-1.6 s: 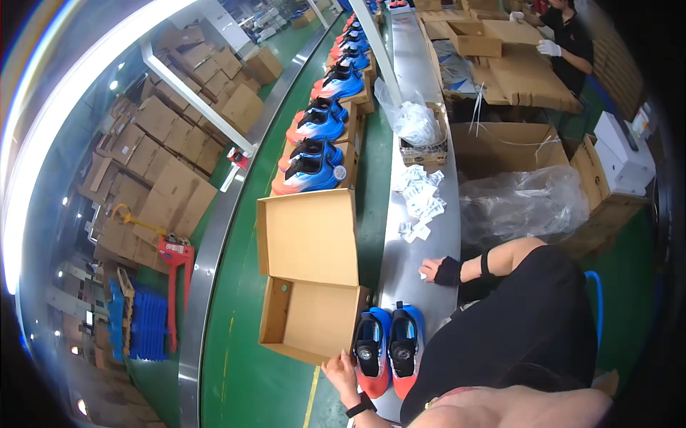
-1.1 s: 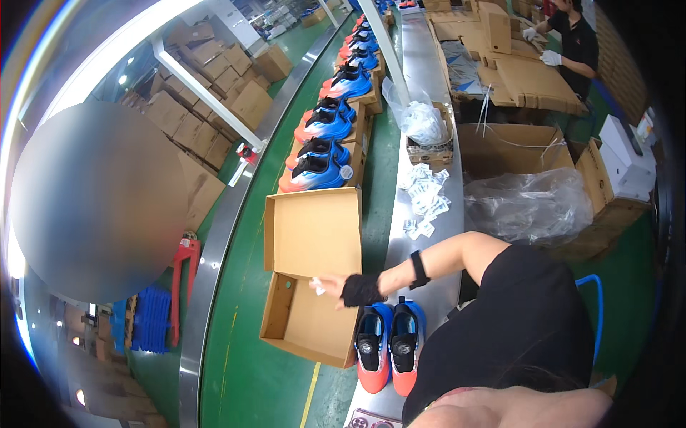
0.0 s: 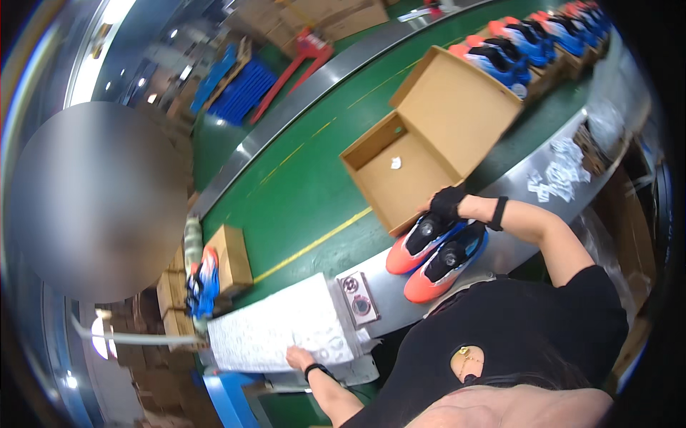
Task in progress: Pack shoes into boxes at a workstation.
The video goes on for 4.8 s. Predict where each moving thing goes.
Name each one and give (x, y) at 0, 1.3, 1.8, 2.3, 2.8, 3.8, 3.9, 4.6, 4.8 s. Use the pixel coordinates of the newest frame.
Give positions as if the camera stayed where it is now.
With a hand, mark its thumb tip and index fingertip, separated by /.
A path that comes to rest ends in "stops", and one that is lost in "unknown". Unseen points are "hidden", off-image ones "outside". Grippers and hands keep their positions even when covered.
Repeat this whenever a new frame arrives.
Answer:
brown cardboard shoebox: (423, 150) (429, 159) (429, 159) (429, 159) (429, 159) (429, 159) (429, 159) (382, 160) (354, 182)
blue and orange sneaker: (446, 263) (446, 263) (446, 263) (417, 267) (369, 205) hidden hidden hidden hidden
blue and orange sneaker: (423, 240) (423, 240) (423, 240) (423, 240) (423, 240) (397, 238) (394, 238) (383, 174) hidden
white patterned tissue sheet: (277, 326) (386, 149) (432, 137) (397, 147) (379, 150) (380, 161) (380, 161) (380, 161) hidden
left hand: (295, 349)/(299, 351) (402, 164)/(362, 150) (344, 218)/(341, 227) (346, 235)/(345, 232) (320, 224)/(320, 216) (397, 255)/(383, 243) (391, 255)/(378, 243) (379, 188)/(388, 191) (327, 223)/(338, 222)
right hand: (434, 231)/(423, 214) (442, 95)/(445, 100) (538, 112)/(538, 104) (446, 258)/(447, 252) (380, 210)/(383, 203) (434, 226)/(420, 197) (431, 224)/(417, 196) (435, 178)/(439, 167) (430, 190)/(415, 177)

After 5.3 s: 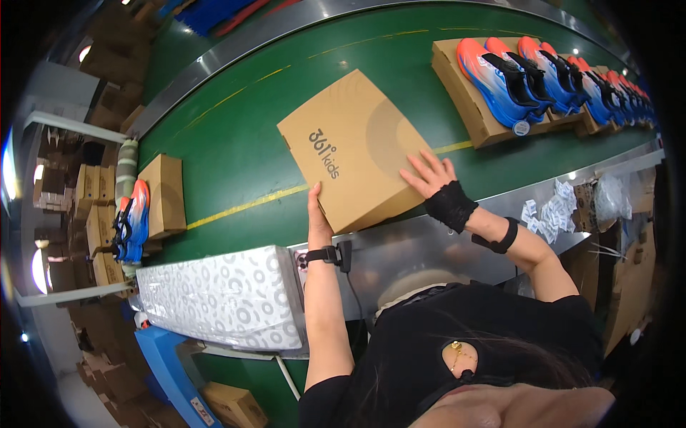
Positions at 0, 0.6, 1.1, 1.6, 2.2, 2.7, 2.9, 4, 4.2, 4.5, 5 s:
brown cardboard shoebox: (359, 152) (218, 360) hidden hidden hidden hidden hidden hidden hidden hidden hidden
brown cardboard shoebox: (482, 102) (482, 102) (482, 102) (482, 102) (494, 100) (478, 140) (450, 140) (435, 138) (439, 141) (391, 154) (391, 154)
blue and orange sneaker: (493, 83) (493, 83) (493, 98) (418, 266) (422, 273) stops
blue and orange sneaker: (520, 74) (520, 74) (528, 101) (425, 219) (419, 230) stops
white patterned tissue sheet: hidden hidden hidden hidden hidden hidden hidden (222, 304) (218, 308) (364, 189) (451, 135)
left hand: (318, 185)/(331, 181) (255, 383)/(252, 371) (265, 305)/(265, 299) (400, 196)/(395, 183) (442, 207)/(427, 189) (362, 194)/(349, 186) (360, 201)/(355, 193) (176, 332)/(181, 331) (163, 324)/(164, 311) (386, 173)/(361, 152) (367, 183)/(335, 159)
right hand: (428, 185)/(407, 172) (494, 117)/(497, 103) (507, 122)/(512, 95) (461, 273)/(464, 251) (442, 145)/(439, 137) (568, 147)/(559, 131) (536, 195)/(536, 192) (410, 215)/(402, 204) (406, 237)/(382, 214) (425, 169)/(415, 170) (579, 124)/(579, 126)

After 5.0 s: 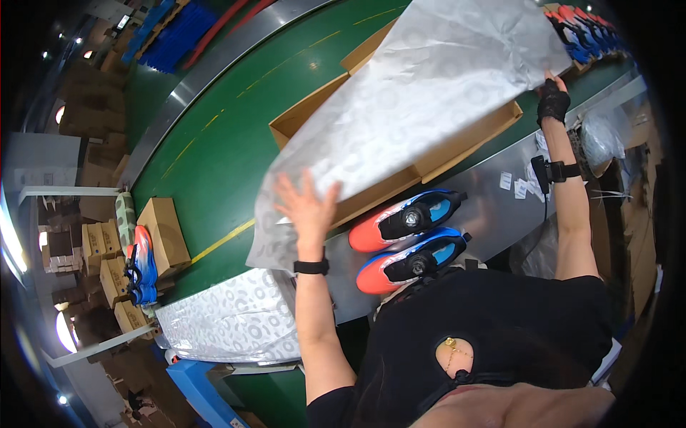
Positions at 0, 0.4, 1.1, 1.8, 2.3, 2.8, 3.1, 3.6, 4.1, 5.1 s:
brown cardboard shoebox: (402, 155) (402, 155) (402, 155) (402, 155) (402, 155) (402, 155) (402, 155) (355, 121) (353, 141) (218, 342)
blue and orange sneaker: (413, 262) (413, 262) (368, 279) (312, 168) hidden hidden hidden hidden hidden hidden
blue and orange sneaker: (406, 220) (406, 220) (406, 220) (406, 220) (406, 220) (401, 228) (320, 217) (353, 141) hidden hidden
blue and orange sneaker: (476, 31) (476, 31) (476, 31) (476, 31) (476, 31) (476, 31) (476, 31) (476, 31) (476, 31) (415, 53)
blue and orange sneaker: (492, 29) (492, 29) (492, 29) (492, 29) (492, 29) (492, 29) (492, 29) (492, 29) (492, 29) (446, 36)
white patterned tissue sheet: (413, 118) (425, 132) (409, 123) (329, 160) (338, 145) (313, 157) (313, 157) (313, 157) hidden hidden
left hand: (335, 188)/(301, 172) (278, 213)/(248, 203) (267, 217)/(269, 211) (206, 202)/(215, 198) (339, 201)/(330, 170) (372, 259)/(362, 216) (314, 250)/(295, 227) (343, 147)/(355, 157) (316, 177)/(328, 180) (273, 352)/(278, 333)
right hand: (545, 70)/(546, 72) (565, 101)/(570, 105) (431, 268)/(433, 264) (321, 193)/(340, 188) (404, 190)/(403, 167) (410, 248)/(392, 219) (360, 245)/(344, 239) (408, 170)/(411, 157) (426, 165)/(405, 155) (444, 72)/(449, 56)

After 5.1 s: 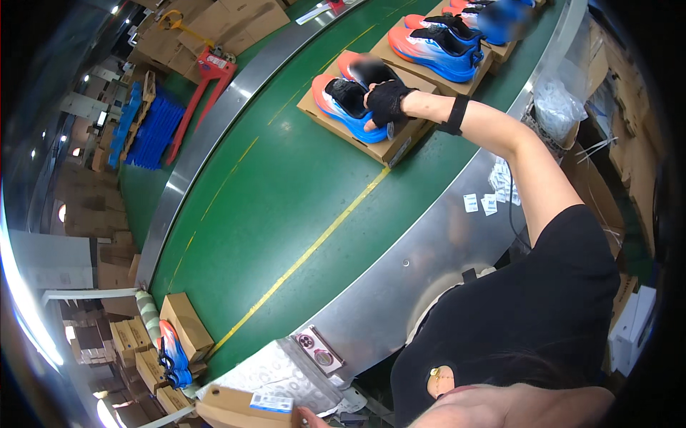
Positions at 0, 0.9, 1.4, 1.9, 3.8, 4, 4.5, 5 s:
brown cardboard shoebox: (247, 410) outside stops
brown cardboard shoebox: (370, 120) (370, 120) (354, 133) (345, 199) (345, 233) stops
blue and orange sneaker: (348, 109) (397, 306) (403, 301) (403, 301) (403, 301) (403, 301) (401, 304) (303, 227)
blue and orange sneaker: (372, 78) (369, 277) (384, 269) stops
white patterned tissue sheet: hidden hidden hidden hidden (300, 227) (318, 188) (334, 191) (302, 220)
left hand: (299, 411)/(302, 394) (358, 266)/(355, 261) (375, 234)/(356, 219) (340, 266)/(335, 271) (327, 255)/(283, 246) (288, 264)/(285, 275) (286, 271)/(287, 266) (271, 298)/(268, 291)
right hand: (370, 127)/(373, 106) (408, 280)/(396, 270) (360, 180)/(356, 177) (492, 143)/(487, 144) (334, 134)/(334, 112) (443, 88)/(449, 76) (432, 300)/(433, 297) (302, 236)/(312, 223)

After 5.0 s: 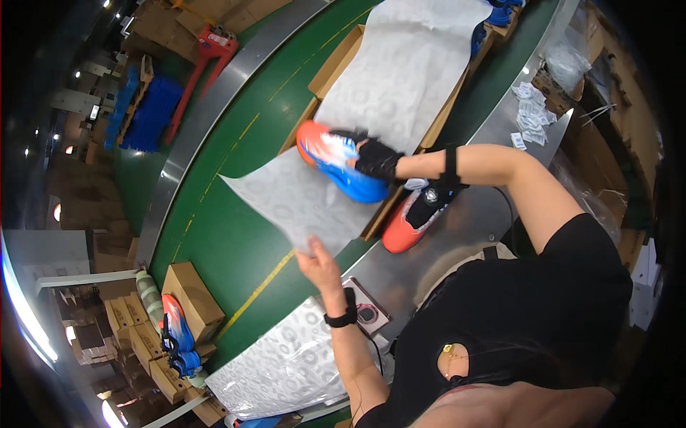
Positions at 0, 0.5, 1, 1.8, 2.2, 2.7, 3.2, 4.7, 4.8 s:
brown cardboard shoebox: (370, 139) (370, 139) (370, 139) (338, 166) (332, 180) (323, 366) outside outside outside
blue and orange sneaker: (421, 214) (416, 220) (365, 194) hidden hidden hidden hidden hidden hidden
white patterned tissue sheet: (370, 123) (340, 134) (341, 111) hidden hidden hidden hidden hidden hidden
left hand: (314, 237)/(307, 232) (363, 211)/(351, 196) (380, 211)/(344, 203) (312, 220)/(325, 214) (319, 213)/(331, 197) (364, 399)/(358, 374) (472, 425)/(458, 419) (364, 362)/(354, 371) (365, 356)/(354, 366)
right hand: (346, 166)/(353, 156) (448, 214)/(416, 195) (389, 182)/(370, 179) (415, 152)/(391, 153) (407, 148)/(381, 155) (406, 185)/(376, 184) (380, 222)/(350, 231) (439, 194)/(420, 192) (442, 192)/(422, 189)

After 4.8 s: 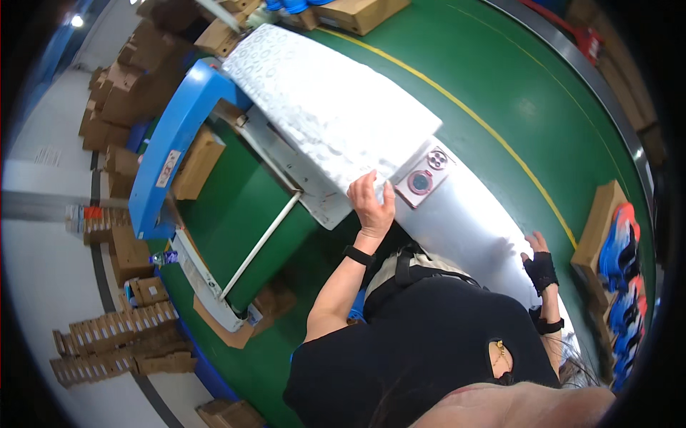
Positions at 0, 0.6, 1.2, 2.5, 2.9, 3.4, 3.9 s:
brown cardboard shoebox: (600, 238) (600, 238) (600, 238) (587, 246) (592, 228) (592, 228) (578, 222)
blue and orange sneaker: (617, 246) (617, 246) (546, 243) (505, 278) stops
blue and orange sneaker: (631, 244) (631, 244) (569, 237) (536, 258) stops
small white desiccant packet: hidden hidden hidden hidden (528, 333) (578, 234) (558, 187)
left hand: (384, 184)/(373, 172) (462, 208)/(460, 191) (546, 212)/(546, 187) (546, 250)/(544, 229) (514, 194)/(519, 185) (369, 134)/(351, 111) (472, 113)/(475, 97)
right hand: (525, 258)/(529, 240) (605, 271)/(617, 267) (552, 299)/(562, 289) (587, 296)/(589, 292) (534, 335)/(537, 333) (563, 254)/(579, 243) (517, 225)/(522, 207)

